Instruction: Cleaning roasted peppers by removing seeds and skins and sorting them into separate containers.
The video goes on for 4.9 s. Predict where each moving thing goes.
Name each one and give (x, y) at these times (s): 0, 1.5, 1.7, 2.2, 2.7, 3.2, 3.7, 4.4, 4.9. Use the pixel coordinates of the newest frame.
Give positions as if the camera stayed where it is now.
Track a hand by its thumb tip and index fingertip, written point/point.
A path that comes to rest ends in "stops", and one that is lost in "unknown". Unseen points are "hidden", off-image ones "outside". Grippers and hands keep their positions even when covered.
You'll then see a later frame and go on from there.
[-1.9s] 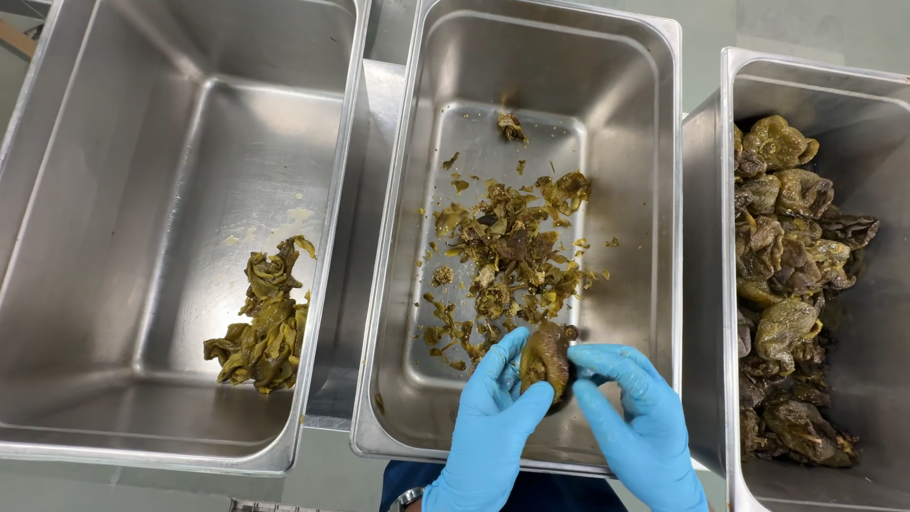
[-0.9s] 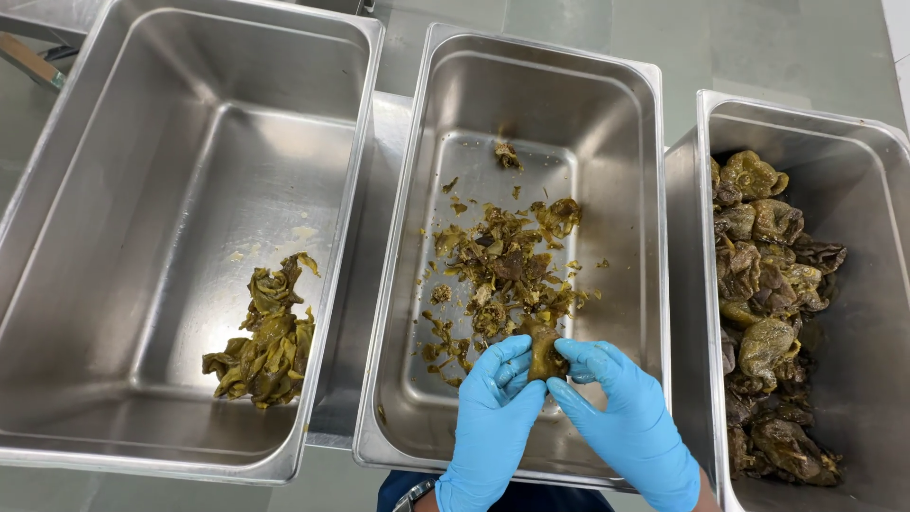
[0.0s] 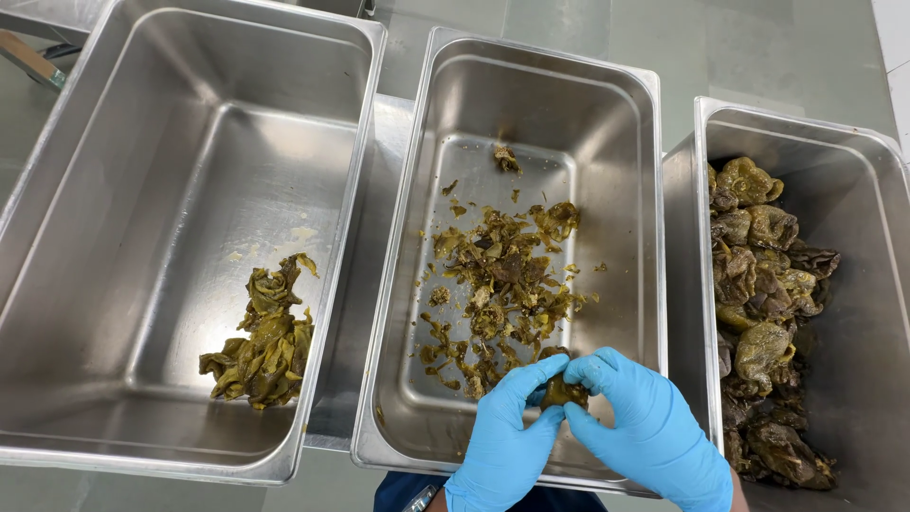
roasted green pepper: (559, 384) (554, 373) (557, 377) (556, 377) (560, 393) (557, 400) (554, 412) (561, 399) (570, 420)
left hand: (563, 412)/(563, 358) (550, 399)/(541, 348) (551, 401)/(545, 350) (545, 395)/(547, 351) (542, 391)/(549, 355) (574, 418)/(566, 362) (584, 425)/(579, 389) (572, 417)/(566, 371) (572, 415)/(573, 401)
right hand: (569, 411)/(568, 376) (583, 401)/(572, 381) (584, 402)/(576, 384) (588, 396)/(587, 382) (603, 399)/(601, 385) (594, 393)/(590, 380) (593, 418)/(592, 409) (592, 401)/(572, 352) (591, 409)/(581, 393)

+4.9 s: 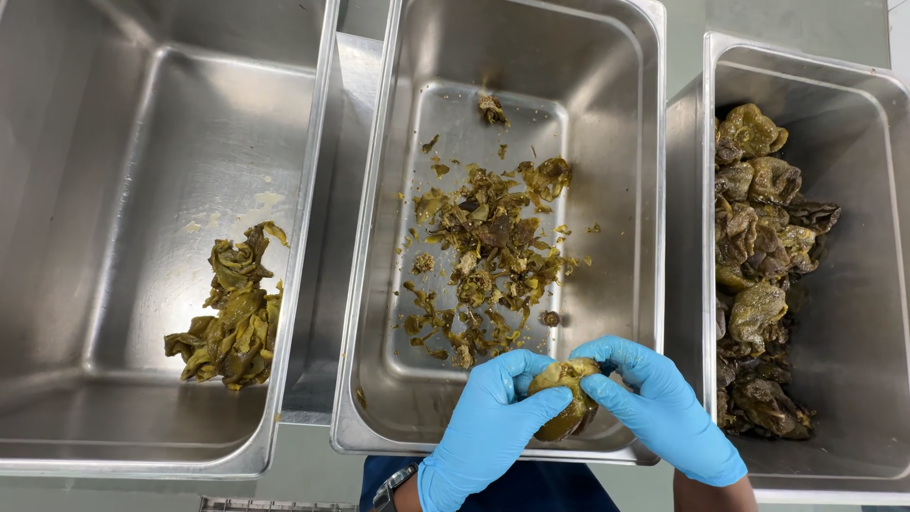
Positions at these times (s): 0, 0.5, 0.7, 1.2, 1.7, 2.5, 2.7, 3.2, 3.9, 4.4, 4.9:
roasted green pepper: (563, 397) (568, 387) (565, 387) (561, 388) (562, 393) (564, 392) (563, 396) (565, 398) (510, 355) (519, 364) (523, 371)
left hand: (566, 395)/(566, 380) (551, 387)/(567, 362) (548, 378)/(562, 361) (549, 373)/(553, 357) (561, 388)/(566, 374) (564, 384)/(569, 386) (564, 387)/(570, 385) (561, 390)/(571, 391) (514, 373)/(507, 324) (523, 374)/(528, 343) (525, 377)/(534, 350)
right hand: (584, 384)/(573, 367) (596, 370)/(577, 354) (594, 372)/(574, 363) (581, 387)/(572, 363) (574, 389)/(577, 376) (571, 387)/(572, 367) (572, 380)/(572, 368) (560, 363)/(546, 358) (541, 301)/(537, 289) (531, 347)/(520, 323) (526, 330)/(518, 325)

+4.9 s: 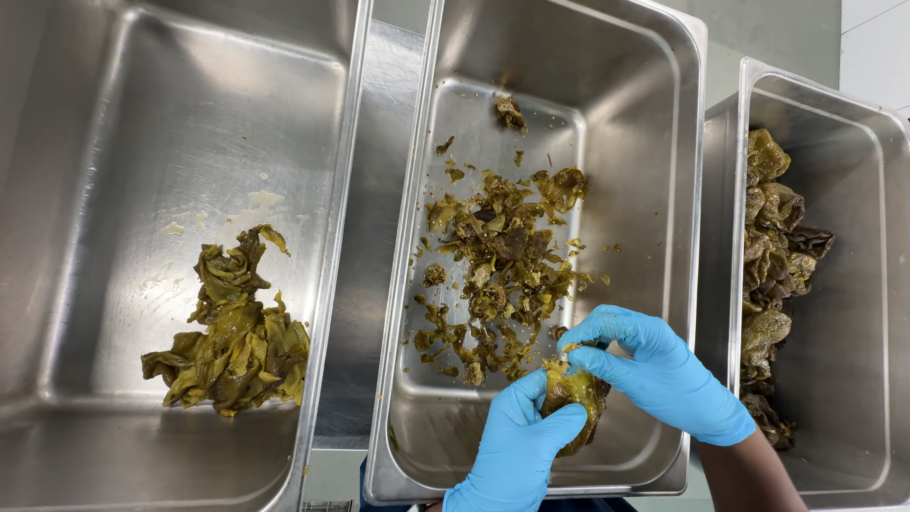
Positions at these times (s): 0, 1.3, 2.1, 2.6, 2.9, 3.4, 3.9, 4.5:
roasted green pepper: (574, 401) (570, 399) (583, 402) (581, 402) (566, 391) (562, 377) (571, 382) (573, 383)
left hand: (580, 410)/(584, 378) (576, 407)/(578, 374) (584, 412)/(588, 377) (580, 412)/(583, 378) (562, 403)/(561, 362) (557, 394)/(549, 348) (565, 400)/(540, 334) (582, 390)/(561, 349)
right hand: (577, 357)/(566, 351) (592, 367)/(577, 358) (630, 301)/(613, 277) (595, 300)/(610, 316) (598, 350)/(567, 336) (581, 394)/(572, 342) (602, 382)/(581, 346) (606, 383)/(596, 341)

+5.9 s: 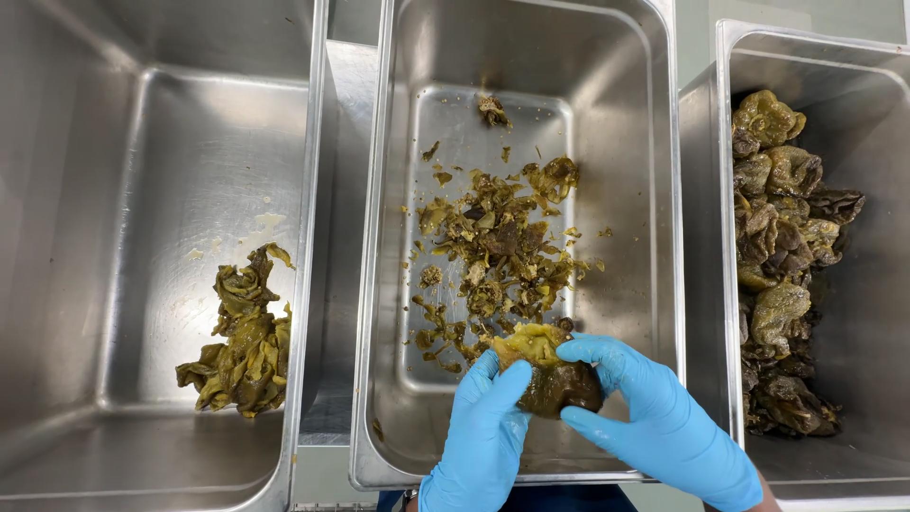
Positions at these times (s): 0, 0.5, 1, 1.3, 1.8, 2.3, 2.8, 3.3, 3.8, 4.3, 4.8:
roasted green pepper: (547, 370) (540, 373) (546, 380) (547, 378) (545, 385) (538, 385) (530, 382) (530, 377) (540, 373) stops
left hand: (520, 368)/(525, 338) (534, 374)/(530, 339) (539, 377)/(534, 342) (541, 378)/(536, 343) (536, 378)/(533, 347) (522, 375)/(529, 347) (532, 386)/(532, 344) (537, 400)/(521, 339) (542, 422)/(519, 333) (555, 405)/(525, 331) (551, 394)/(535, 343)
right hand: (569, 421)/(563, 351) (558, 414)/(559, 366) (563, 427)/(564, 378) (567, 419)/(577, 390) (572, 437)/(578, 402) (571, 439)/(571, 419) (576, 434)/(566, 425) (588, 440)/(588, 433) (576, 393)/(579, 344) (580, 399)/(582, 341) (564, 403)/(561, 365)

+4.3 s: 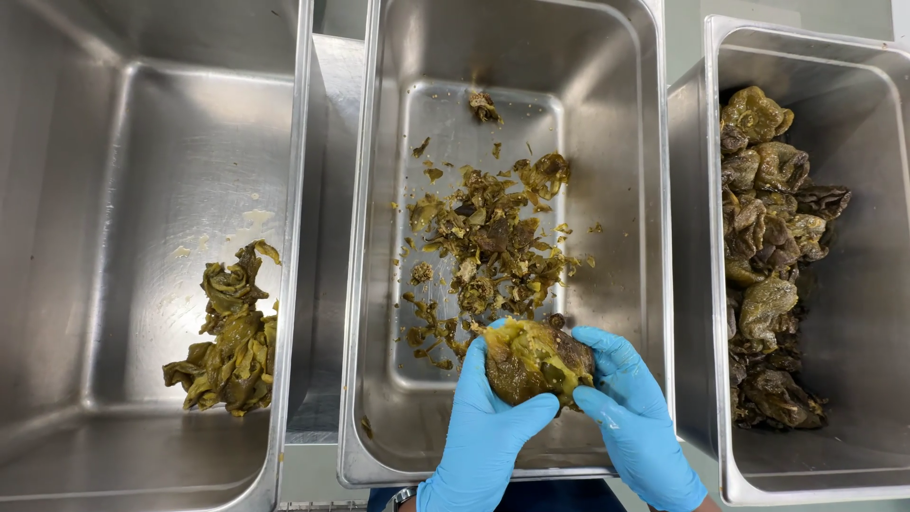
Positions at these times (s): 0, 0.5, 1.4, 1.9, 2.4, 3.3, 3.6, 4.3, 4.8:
roasted green pepper: (536, 364) (539, 369) (567, 364) (552, 352) (553, 359) (560, 365) (568, 375) (566, 365) (563, 368)
left hand: (549, 398)/(519, 325) (546, 388)/(530, 337) (539, 382)/(538, 348) (522, 389)/(513, 328) (527, 400)/(509, 331) (542, 417)/(515, 324) (545, 429)/(528, 337) (536, 402)/(523, 334) (543, 409)/(523, 336)
right hand: (575, 392)/(577, 336) (559, 397)/(557, 360) (576, 396)/(575, 355) (586, 372)/(587, 337) (589, 377)/(592, 338) (583, 385)/(589, 336) (588, 388)/(603, 354) (612, 390)/(593, 322) (608, 407)/(605, 318)

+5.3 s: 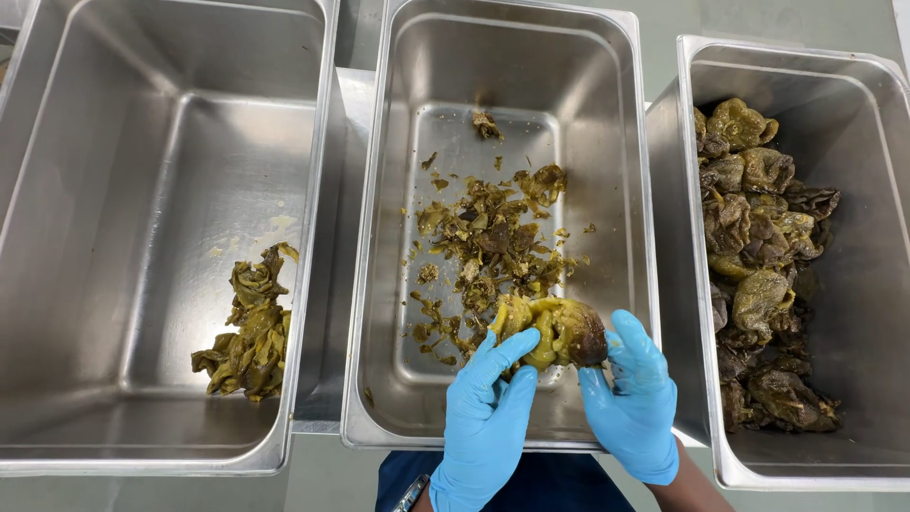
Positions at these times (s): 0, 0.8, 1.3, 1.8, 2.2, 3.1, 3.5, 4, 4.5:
roasted green pepper: (549, 333) (554, 341) (553, 342) (550, 342) (540, 337) (525, 343) (533, 354) (525, 360) (544, 390)
left hand: (530, 376)/(531, 334) (523, 407)/(542, 344) (521, 409)/(538, 341) (520, 409)/(533, 340) (521, 391)/(517, 334) (512, 375)/(477, 307) (497, 357)/(486, 314) (499, 359)/(496, 320) (537, 381)/(535, 353)
right hand: (588, 373)/(622, 318) (570, 384)/(592, 351) (565, 384)/(587, 352) (560, 386)/(588, 352) (550, 391)/(582, 330) (552, 371)/(575, 302) (578, 357)/(560, 308) (564, 370)/(549, 326) (576, 390)/(556, 362)

